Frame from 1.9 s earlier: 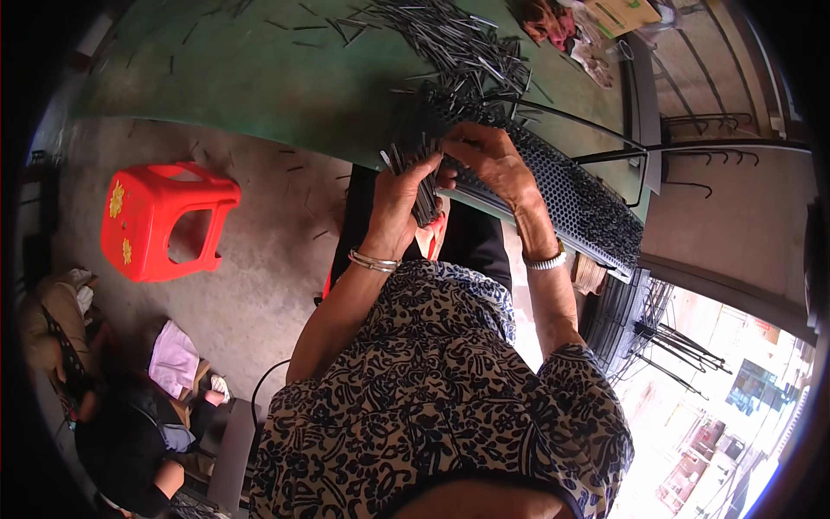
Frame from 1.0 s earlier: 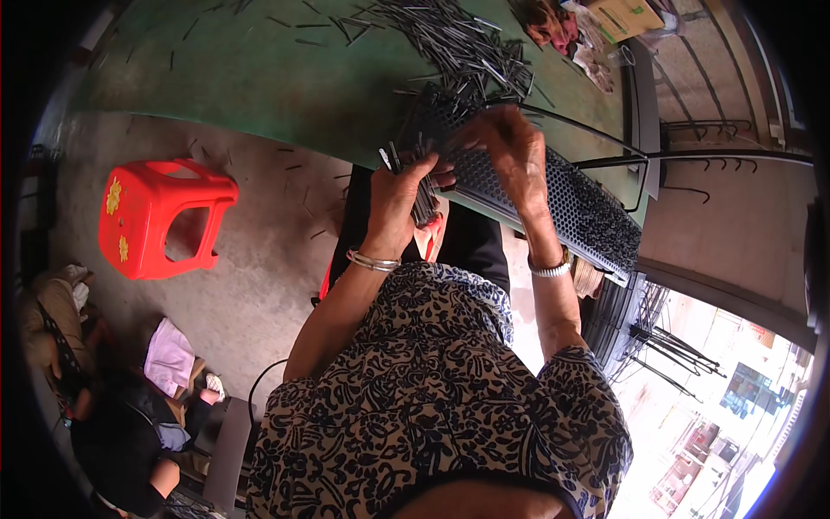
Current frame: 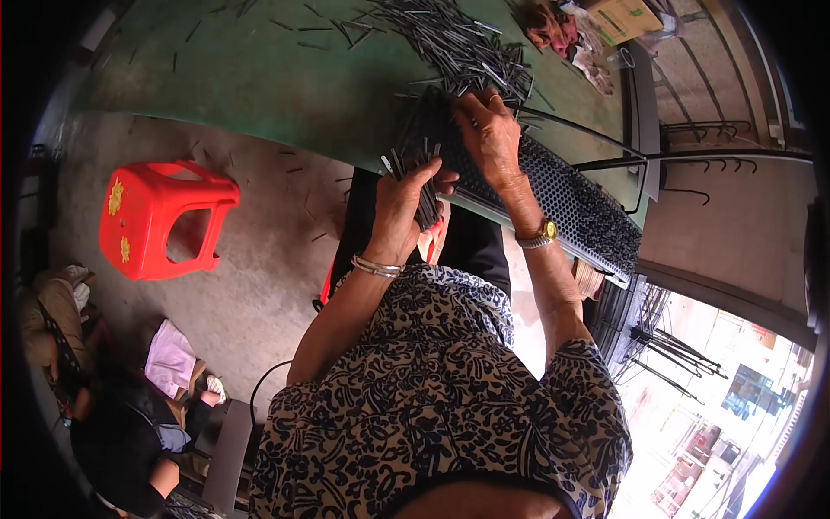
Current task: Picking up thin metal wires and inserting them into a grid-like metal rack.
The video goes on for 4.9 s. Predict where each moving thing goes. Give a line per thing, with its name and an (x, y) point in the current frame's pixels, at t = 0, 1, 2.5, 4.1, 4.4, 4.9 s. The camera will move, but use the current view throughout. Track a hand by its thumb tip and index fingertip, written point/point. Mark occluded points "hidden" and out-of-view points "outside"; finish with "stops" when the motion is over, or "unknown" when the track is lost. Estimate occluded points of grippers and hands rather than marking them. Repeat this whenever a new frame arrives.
bundle of thin metal wires: (419, 182) (427, 187) (434, 196) (463, 202) (466, 200) (452, 209)
left hand: (438, 160)/(438, 160) (447, 161)/(449, 157) (460, 177)/(454, 189) (497, 193)/(486, 207) (498, 190)/(488, 205) (473, 177)/(476, 183)
right hand: (461, 107)/(461, 102) (458, 152)/(453, 149) (465, 151)/(464, 141) (514, 130)/(519, 127) (511, 121)/(519, 118) (493, 127)/(498, 120)

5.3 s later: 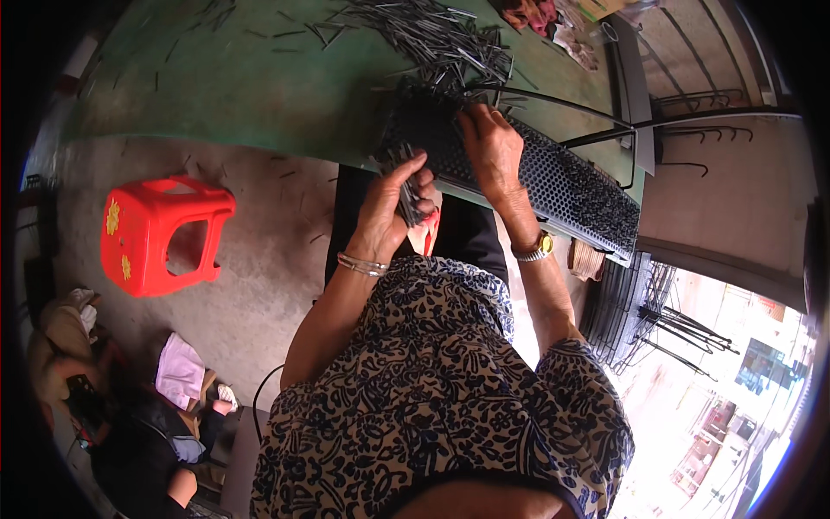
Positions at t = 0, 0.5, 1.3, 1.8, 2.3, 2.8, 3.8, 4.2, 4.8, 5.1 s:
bundle of thin metal wires: (405, 183) (320, 80) (348, 107) (462, 148) (458, 181) (453, 187) (445, 177) stops
left hand: (421, 154)/(420, 160) (336, 68)/(328, 67) (353, 75)/(361, 79) (485, 158)/(487, 152) (483, 180)/(485, 176) (473, 176)/(473, 177) (467, 171)/(465, 170) (468, 170)/(468, 166) (464, 164)/(467, 166) (463, 170)/(466, 173)
right hand: (463, 120)/(469, 113) (485, 119)/(495, 111) (476, 119)/(488, 104) (498, 152)/(499, 120) (494, 167)/(489, 169) (507, 116)/(508, 110) (479, 142)/(478, 133) (478, 160)/(471, 162) (515, 118)/(511, 113) (504, 112)/(501, 108)

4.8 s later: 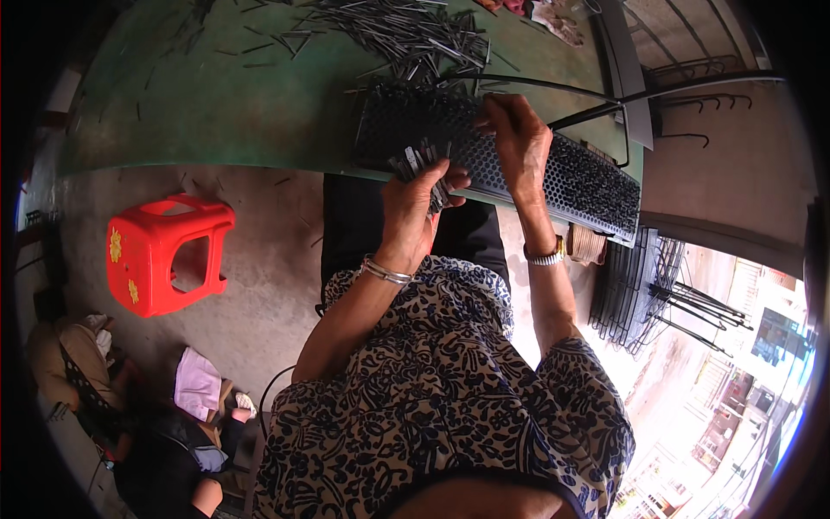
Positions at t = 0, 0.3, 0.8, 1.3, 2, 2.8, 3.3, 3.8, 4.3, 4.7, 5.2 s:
bundle of thin metal wires: (427, 171) (425, 175) (427, 182) (431, 185) (438, 176) (442, 175) (443, 177) (445, 173) (449, 183) stops
left hand: (442, 159)/(447, 160) (442, 165)/(447, 167) (446, 170)/(451, 173) (452, 173)/(456, 175) (461, 164)/(463, 162) (463, 168)/(464, 169) (464, 172)/(466, 169) (468, 169)/(471, 165) (467, 175)/(474, 172) (467, 171)/(466, 174) (465, 169)/(470, 171)
right hand: (491, 104)/(487, 100) (481, 99)/(477, 95) (477, 98)/(475, 91) (469, 115)/(464, 104) (479, 154)/(473, 152) (480, 114)/(480, 106) (472, 163)/(469, 163) (492, 153)/(488, 151) (508, 112)/(509, 107) (504, 111)/(505, 102) (494, 129)/(496, 118)

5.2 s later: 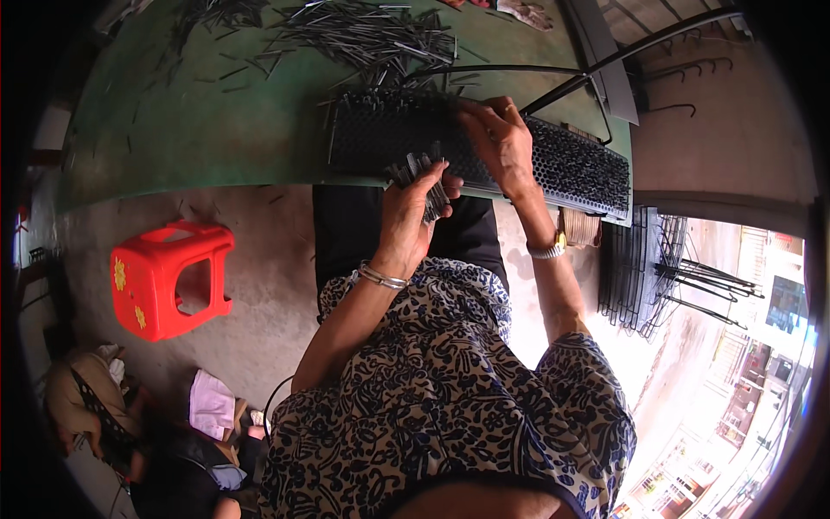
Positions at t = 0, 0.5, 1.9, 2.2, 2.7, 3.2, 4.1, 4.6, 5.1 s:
bundle of thin metal wires: (423, 178) (434, 183) (440, 186) (441, 186) (440, 184) (443, 182) (449, 175) (434, 173) (446, 178)
left hand: (439, 164)/(445, 166) (453, 173)/(459, 178) (459, 175)/(464, 169) (461, 175)/(466, 179) (461, 175)/(462, 176) (463, 172)/(463, 173) (474, 173)/(474, 168) (456, 166)/(458, 165) (467, 173)/(469, 171)
right hand: (464, 122)/(464, 110) (463, 162)/(461, 163) (487, 111)/(489, 105) (484, 110)/(485, 104) (478, 116)/(475, 108) (479, 126)/(481, 118) (484, 160)/(480, 164) (513, 135)/(510, 134) (501, 104)/(503, 101)

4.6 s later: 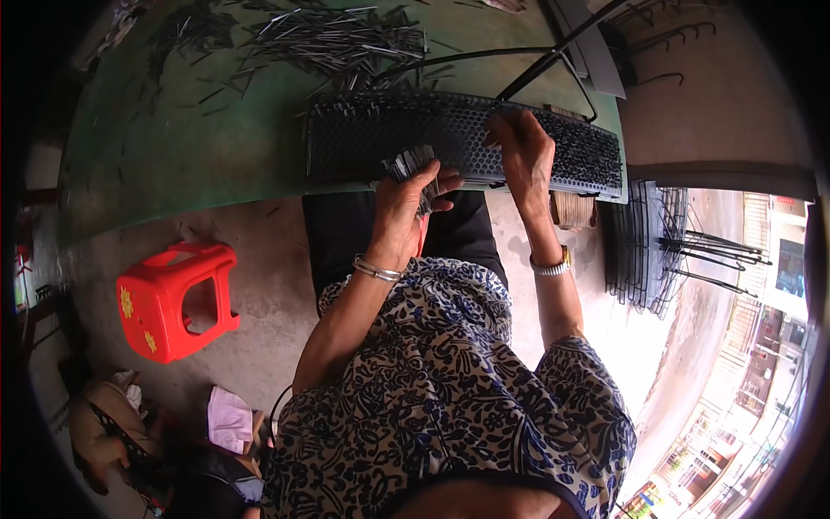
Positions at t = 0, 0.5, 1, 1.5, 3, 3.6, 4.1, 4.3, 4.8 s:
bundle of thin metal wires: (415, 171) (428, 175) (431, 176) (427, 176) (433, 178) (433, 180) (435, 180) (431, 180) (446, 201)
left hand: (437, 161)/(439, 160) (448, 167)/(451, 165) (449, 168)/(453, 166) (448, 170)/(451, 163) (451, 165)/(456, 169) (457, 169)/(463, 166) (456, 173)/(463, 175) (453, 165)/(461, 167) (462, 185)/(472, 188)
right hand: (492, 123)/(489, 123) (477, 93)/(479, 90) (466, 99)/(464, 90) (453, 158)/(449, 153) (466, 111)/(463, 101) (465, 161)/(461, 160) (471, 157)/(466, 158) (489, 133)/(484, 131) (494, 95)/(492, 92)

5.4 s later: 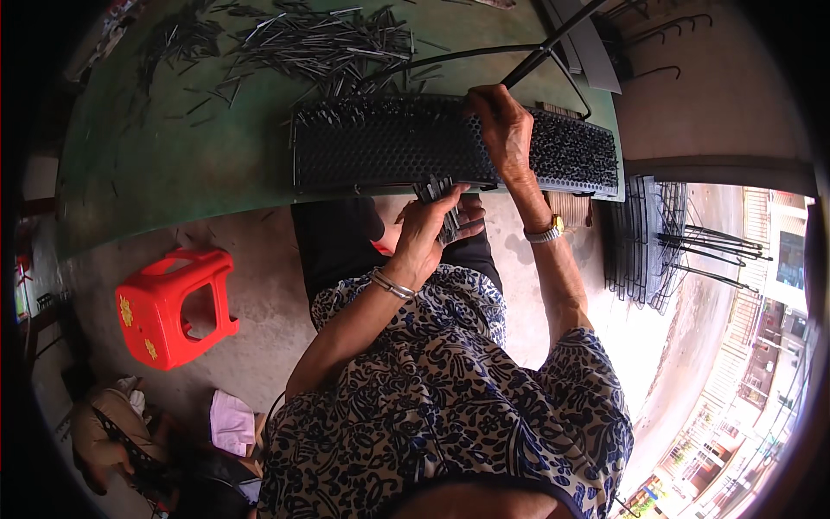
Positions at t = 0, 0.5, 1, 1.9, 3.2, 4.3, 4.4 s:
bundle of thin metal wires: (441, 204) (439, 204) (438, 195) (434, 188) (443, 198) stops
right hand: (478, 97)/(476, 94) (475, 98)/(472, 93) (465, 111)/(462, 103) (468, 139)/(469, 125) (501, 98)/(500, 96) (496, 105)/(493, 95) (495, 106)/(493, 95)

